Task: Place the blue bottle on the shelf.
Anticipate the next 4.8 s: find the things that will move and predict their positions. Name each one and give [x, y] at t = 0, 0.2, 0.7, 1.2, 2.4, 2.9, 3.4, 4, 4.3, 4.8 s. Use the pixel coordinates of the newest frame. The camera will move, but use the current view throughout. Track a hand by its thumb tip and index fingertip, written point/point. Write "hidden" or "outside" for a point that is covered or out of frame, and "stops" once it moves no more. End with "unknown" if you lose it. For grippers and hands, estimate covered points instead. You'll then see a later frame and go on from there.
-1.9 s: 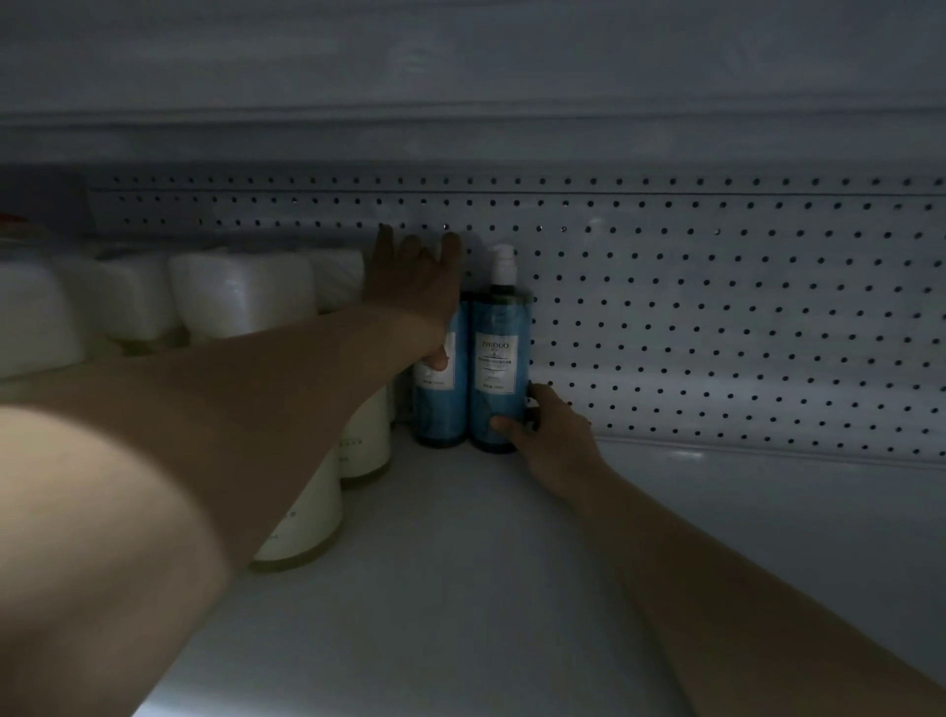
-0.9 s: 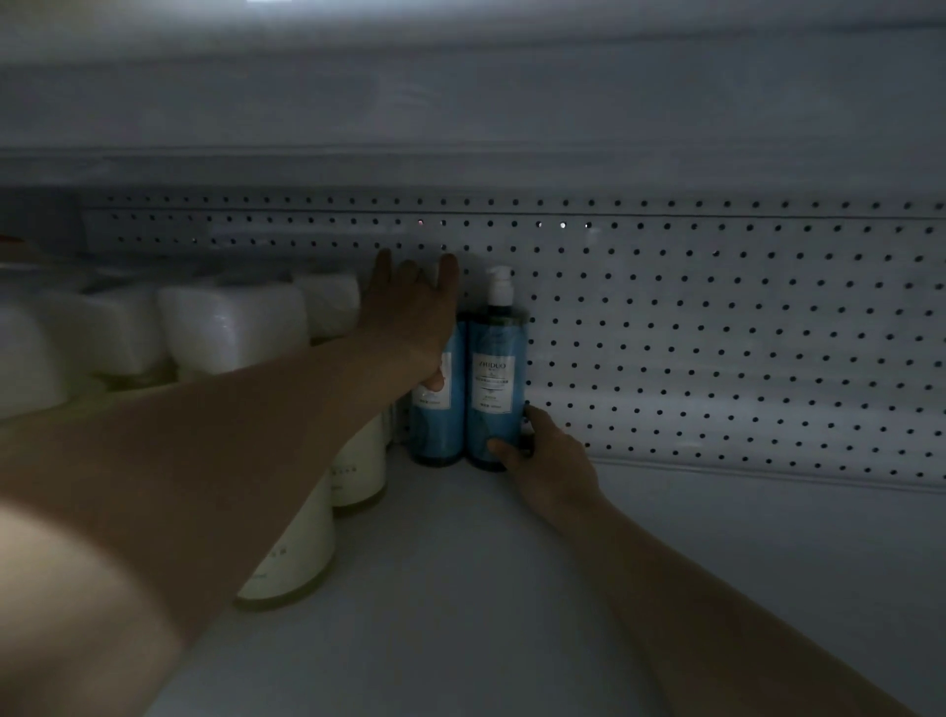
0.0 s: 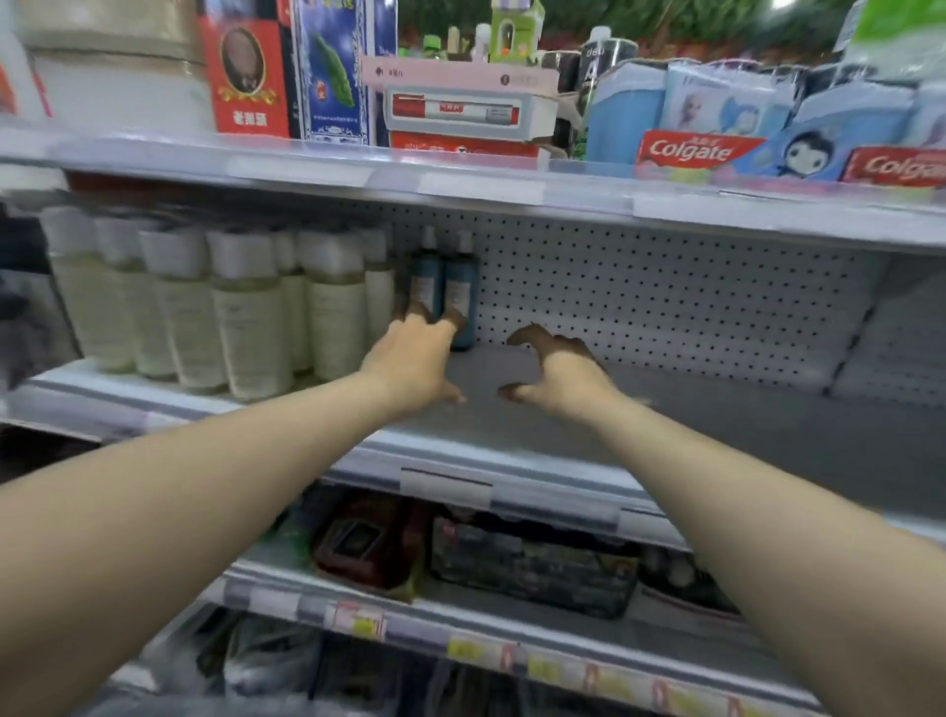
left hand: [463, 402]/[452, 326] [470, 467]/[461, 379] [468, 666]/[468, 567] outside outside outside outside outside outside outside
right hand: [496, 390]/[511, 339] [513, 461]/[519, 392] [526, 653]/[520, 559] outside outside outside outside outside outside outside

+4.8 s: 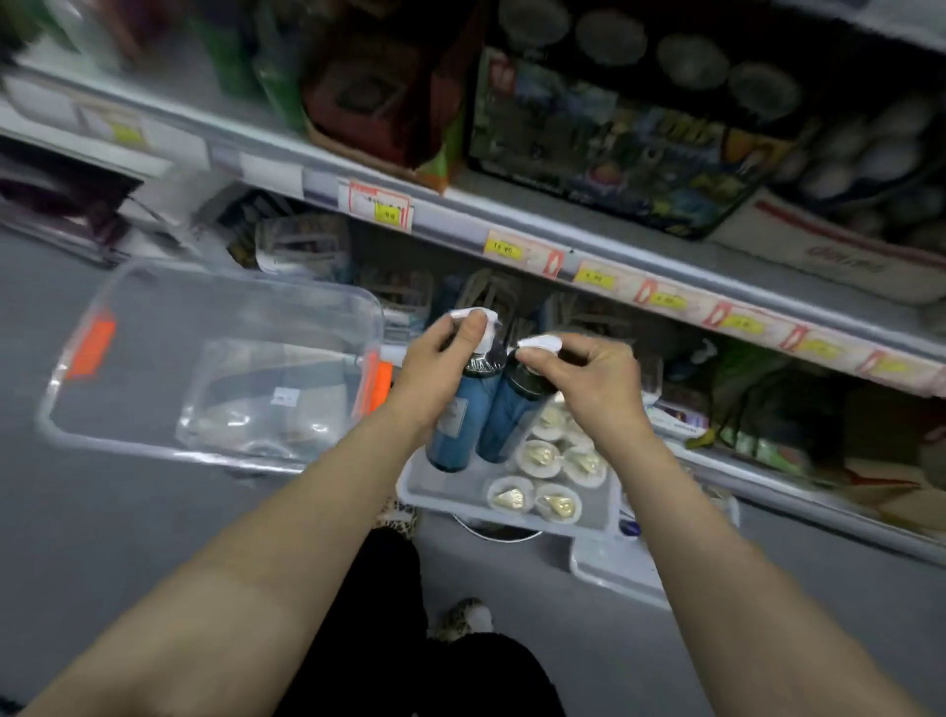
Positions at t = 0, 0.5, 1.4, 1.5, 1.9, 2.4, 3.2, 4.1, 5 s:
blue pump bottle: [464, 407] outside outside outside outside outside outside outside outside
blue pump bottle: [514, 407] hidden hidden outside outside outside outside outside outside

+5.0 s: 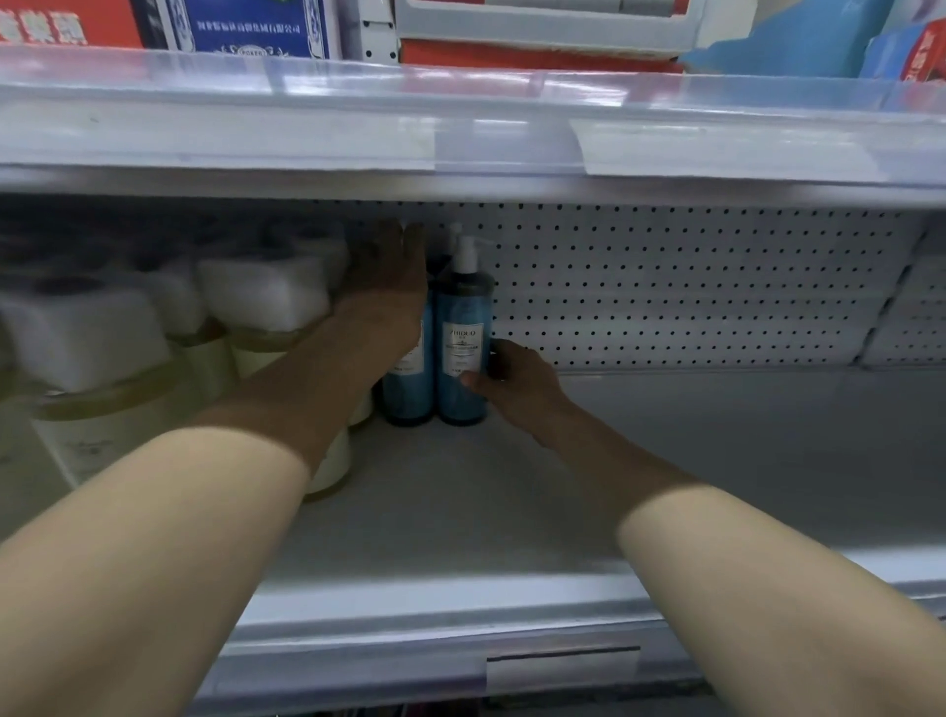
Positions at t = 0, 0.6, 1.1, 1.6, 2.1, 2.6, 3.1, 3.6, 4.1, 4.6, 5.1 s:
left hand: [393, 333]/[409, 228] [401, 313]/[405, 222] [449, 352]/[417, 282] [512, 566]/[480, 530] outside outside outside outside outside outside outside
right hand: [460, 375]/[475, 343] [454, 374]/[482, 339] [533, 391]/[560, 347] [706, 575]/[700, 461] outside/[821, 715] outside outside outside outside outside outside

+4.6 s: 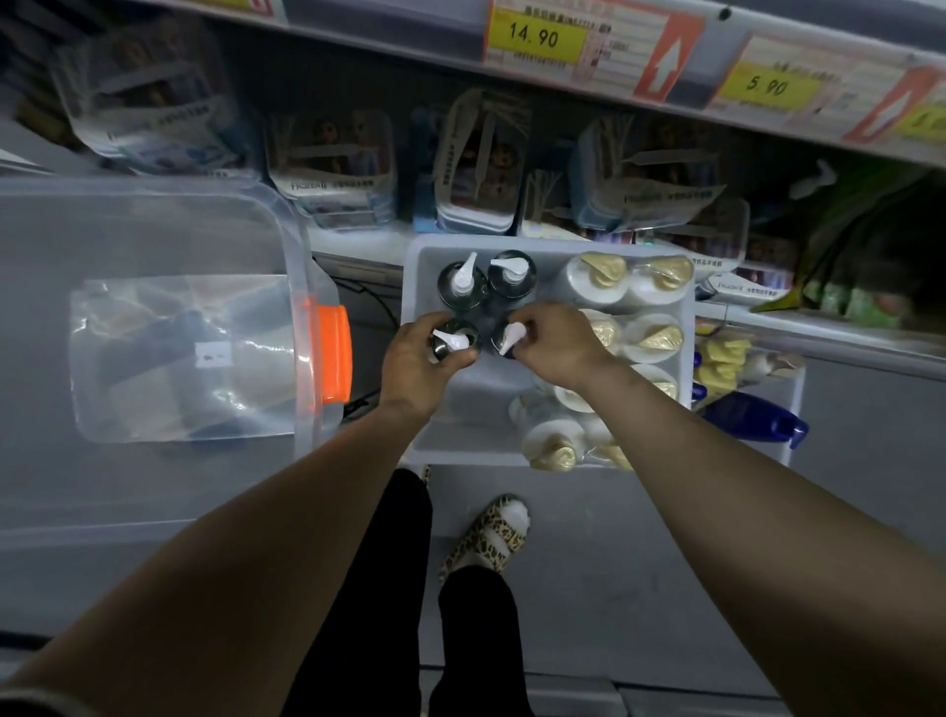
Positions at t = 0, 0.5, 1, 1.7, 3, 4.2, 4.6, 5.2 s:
blue pump bottle: [454, 343] [453, 346] [457, 369] hidden hidden hidden hidden hidden
blue pump bottle: [508, 340] [497, 342] [506, 376] hidden hidden hidden hidden hidden
left hand: [474, 353]/[451, 319] [469, 353]/[457, 318] [470, 350]/[461, 338] unknown
right hand: [516, 345]/[510, 337] [490, 348]/[488, 318] [502, 353]/[502, 331] unknown

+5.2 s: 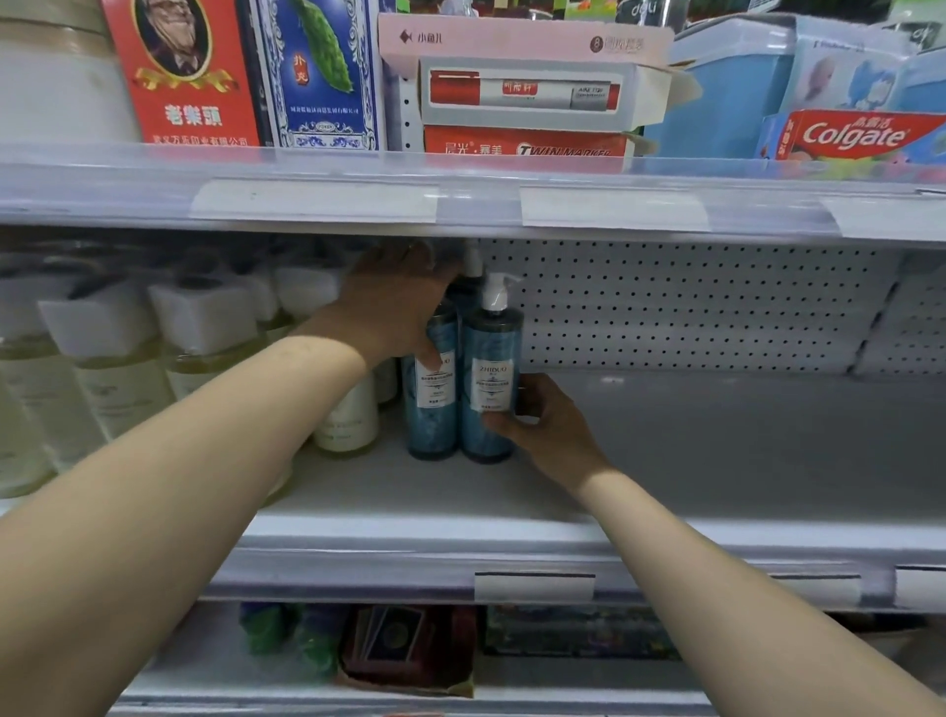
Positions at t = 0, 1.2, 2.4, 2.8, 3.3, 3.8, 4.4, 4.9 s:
blue pump bottle: [432, 377] [412, 361] [523, 489] [523, 489] [523, 489] [523, 489] [523, 489] hidden
blue pump bottle: [491, 381] [456, 348] stops
blue pump bottle: outside outside outside outside outside outside outside [490, 435]
blue pump bottle: outside outside outside outside outside outside outside [612, 457]
left hand: [433, 370]/[455, 266] [425, 356]/[427, 248] outside outside outside outside [749, 627]/[751, 602] [486, 280]/[497, 277]
right hand: [484, 414]/[505, 385] [476, 400]/[516, 354] outside outside outside outside [871, 593]/[865, 580] [630, 305]/[634, 311]

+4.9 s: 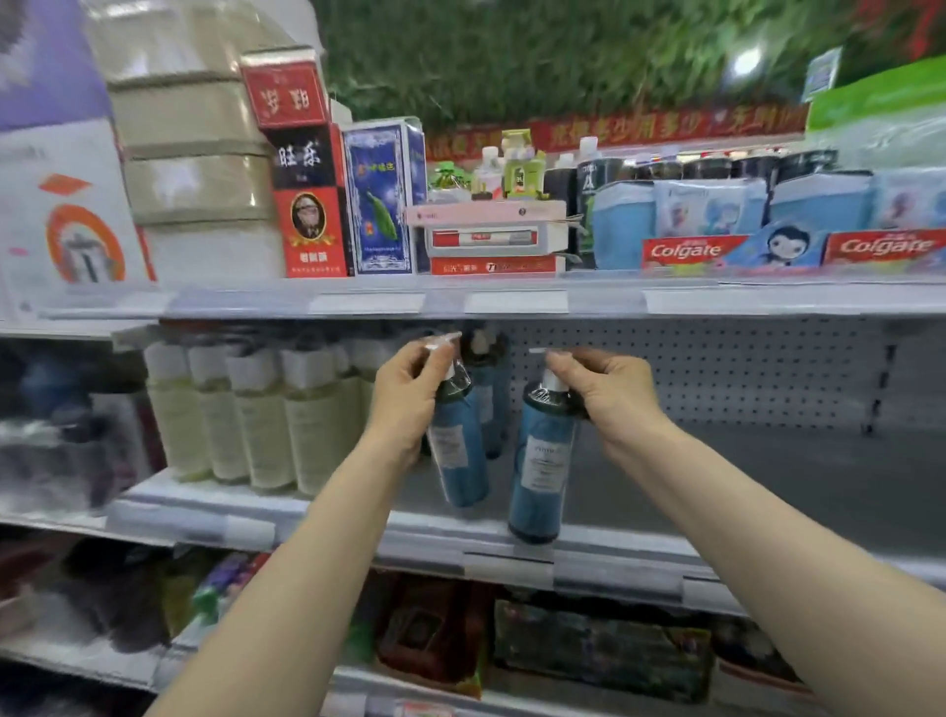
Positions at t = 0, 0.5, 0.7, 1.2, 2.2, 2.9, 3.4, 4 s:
blue pump bottle: [457, 436] [428, 429] [430, 427] [431, 427] [421, 424] [422, 422] [409, 432] [400, 436]
blue pump bottle: [542, 458] [482, 427] [483, 429] [486, 431] [465, 427] stops
left hand: [451, 343]/[459, 341] [436, 352]/[428, 357] [444, 367]/[423, 339] [441, 423]/[430, 331] [436, 406]/[419, 334] [443, 397]/[424, 339] [422, 402]/[418, 339] [438, 401]/[410, 341]
right hand: [545, 357]/[547, 360] [477, 348]/[482, 344] [475, 358]/[482, 351] [477, 457]/[499, 431] [456, 452]/[480, 431] [460, 455]/[482, 433] [459, 457]/[482, 433] [493, 465]/[524, 423]

